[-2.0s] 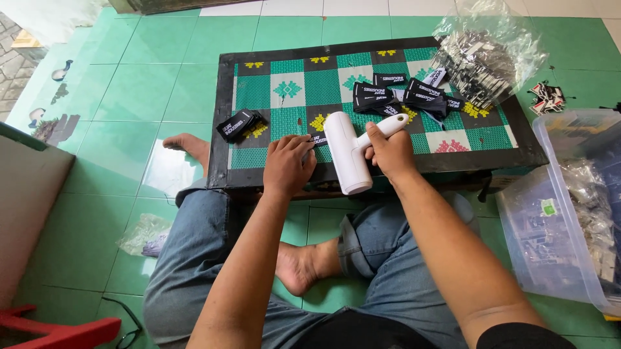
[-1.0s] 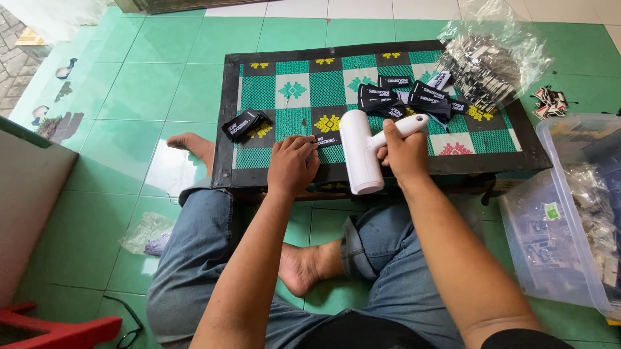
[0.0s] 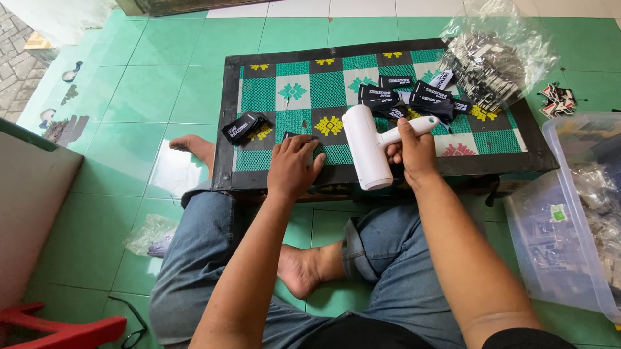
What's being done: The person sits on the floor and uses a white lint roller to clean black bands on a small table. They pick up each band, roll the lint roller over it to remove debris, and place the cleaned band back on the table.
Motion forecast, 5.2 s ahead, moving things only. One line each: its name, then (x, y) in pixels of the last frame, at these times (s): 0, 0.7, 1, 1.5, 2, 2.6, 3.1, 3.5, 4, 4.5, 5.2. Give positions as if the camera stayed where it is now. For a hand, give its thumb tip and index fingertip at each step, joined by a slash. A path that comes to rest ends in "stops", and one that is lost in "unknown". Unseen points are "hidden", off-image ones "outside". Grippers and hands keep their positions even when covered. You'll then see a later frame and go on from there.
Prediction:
white lint roller: (372, 146) (370, 147) (350, 151) (351, 154) (343, 160) (338, 161) (370, 148) (371, 148) (371, 146) (372, 147) (346, 158)
black band with white lettering: (299, 139) (317, 141) (314, 140) (314, 141) (311, 141) (307, 140) (323, 157) (318, 178) (309, 158) (319, 143) (313, 145)
left hand: (324, 155)/(315, 144) (319, 154)/(312, 144) (313, 153)/(311, 146) (310, 152)/(310, 145) (310, 153)/(310, 145) (310, 154)/(310, 147) (323, 188)/(312, 162) (306, 189)/(306, 180) (296, 150)/(299, 140) (316, 156)/(306, 137) (310, 159)/(313, 149)
right hand: (401, 120)/(395, 135) (399, 119)/(393, 135) (376, 122)/(371, 140) (369, 126)/(364, 154) (360, 132)/(357, 160) (355, 133)/(351, 160) (400, 122)/(393, 138) (402, 123)/(394, 140) (403, 123)/(394, 141) (402, 124)/(394, 142) (367, 132)/(361, 157)

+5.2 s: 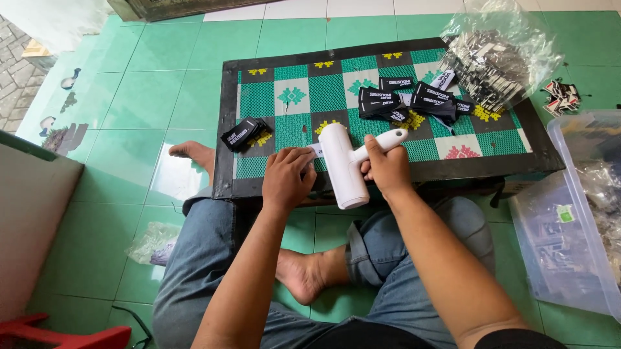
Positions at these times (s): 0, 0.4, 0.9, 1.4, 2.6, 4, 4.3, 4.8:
white lint roller: (347, 164) (360, 161) (360, 164) (341, 168) (364, 150) (341, 161) (358, 160) (342, 165)
black band with white lettering: (313, 151) (318, 149) (317, 150) (309, 154) (297, 146) (311, 145) (317, 146) (311, 145)
left hand: (311, 166)/(313, 155) (311, 166)/(313, 155) (309, 166)/(313, 156) (307, 166)/(313, 155) (300, 163)/(300, 157) (307, 165)/(310, 149) stops
right hand: (368, 137)/(362, 163) (384, 132)/(374, 158) (379, 135)/(374, 160) (359, 141)/(355, 167) (394, 125)/(386, 144) (360, 135)/(355, 163) (377, 132)/(372, 158) (358, 138)/(353, 165)

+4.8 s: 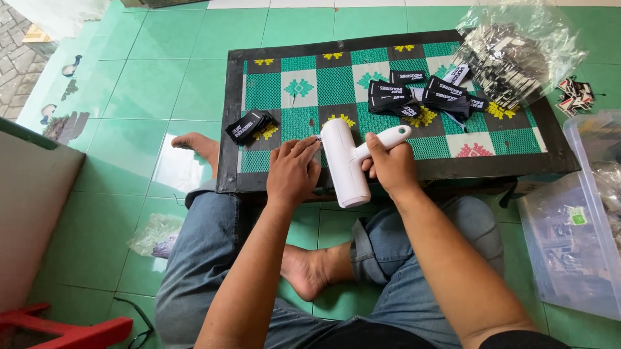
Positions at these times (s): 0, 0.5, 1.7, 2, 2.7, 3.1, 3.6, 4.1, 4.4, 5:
white lint roller: (350, 161) (369, 153) (363, 158) (354, 157) (347, 158) (377, 141) (378, 146) stops
black band with white lettering: (318, 140) (326, 141) (322, 142) (321, 142) (317, 139) (326, 148) (314, 181) (269, 147) (245, 119) (260, 116)
left hand: (313, 160)/(318, 144) (313, 160)/(318, 144) (311, 160)/(317, 145) (312, 160)/(317, 145) (313, 160)/(317, 145) (317, 161)/(316, 151) (304, 181)/(307, 172) (262, 153)/(263, 151) (236, 122)/(239, 118) (259, 117)/(258, 109)
right hand: (368, 133)/(362, 162) (394, 124)/(382, 154) (382, 129)/(376, 155) (377, 129)/(369, 154) (371, 132)/(365, 152) (411, 115)/(406, 129) (413, 119)/(408, 132) stops

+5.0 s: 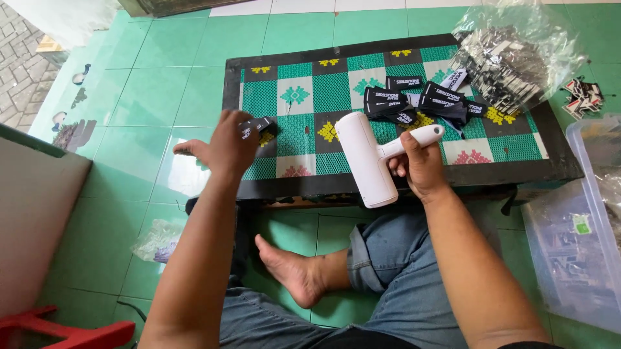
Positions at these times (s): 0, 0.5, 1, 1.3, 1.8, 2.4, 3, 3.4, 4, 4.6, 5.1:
black band with white lettering: (384, 98) (384, 98) (364, 90) (364, 95) (373, 81) (354, 82) (338, 81) (321, 120) (321, 145) stops
left hand: (253, 128)/(252, 119) (367, 93)/(356, 84) (343, 90)/(345, 86) (342, 98)/(348, 89) (356, 85)/(361, 80) (336, 87)/(339, 83) (329, 93)/(334, 92) (326, 126)/(327, 142) (319, 163)/(313, 142) (318, 163)/(313, 149) (316, 162)/(312, 149)
right hand: (404, 131)/(400, 142) (397, 132)/(391, 153) (398, 131)/(391, 157) (396, 131)/(390, 157) (398, 132)/(390, 158) (398, 132)/(391, 157) (397, 130)/(390, 155) (398, 130)/(390, 153) (401, 130)/(391, 151) stops

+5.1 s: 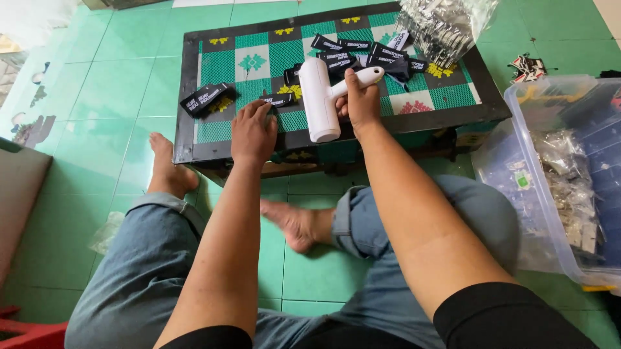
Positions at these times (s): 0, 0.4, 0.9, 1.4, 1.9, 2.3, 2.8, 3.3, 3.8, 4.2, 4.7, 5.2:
white lint roller: (323, 99) (323, 98) (323, 100) (322, 100) (321, 99) (320, 102) (320, 103) (319, 101) (322, 96) (323, 95) (323, 95) (309, 102)
small table with green checkered top: (335, 74) (335, 74) (335, 74) (335, 74) (335, 74) (335, 74) (335, 74) (335, 74) (331, 74) (330, 72) (322, 59) (322, 59)
left hand: (272, 118)/(269, 107) (271, 117)/(270, 106) (272, 117)/(271, 108) (272, 117)/(272, 107) (276, 119)/(274, 107) (278, 122)/(274, 107) (287, 171)/(275, 113) (269, 142)/(276, 111) (265, 139)/(276, 108) (265, 140)/(276, 108) (292, 129)/(276, 99) (288, 129)/(278, 100)

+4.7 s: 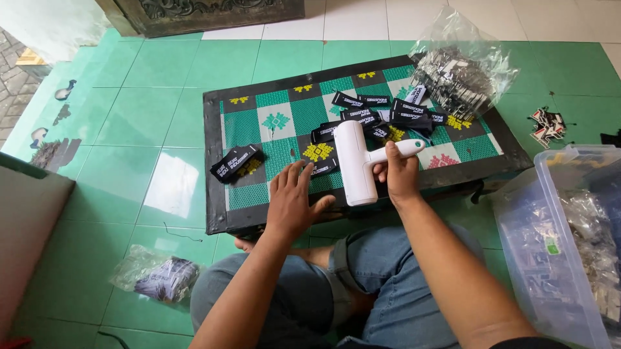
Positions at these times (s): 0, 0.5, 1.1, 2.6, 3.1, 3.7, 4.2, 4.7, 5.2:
white lint roller: (359, 162) (346, 169) (352, 168) (356, 179) (347, 182) (358, 177) (363, 178) (350, 182) (371, 167)
left hand: (332, 198)/(311, 167) (325, 196)/(313, 167) (328, 197)/(314, 167) (320, 192)/(316, 175) stops
right hand: (391, 141)/(380, 158) (374, 143)/(365, 166) (384, 144)/(373, 166) (373, 151)/(371, 177) (367, 154)/(362, 178) (382, 148)/(375, 172) (379, 150)/(378, 175) (367, 155)/(365, 180) (397, 141)/(389, 162)

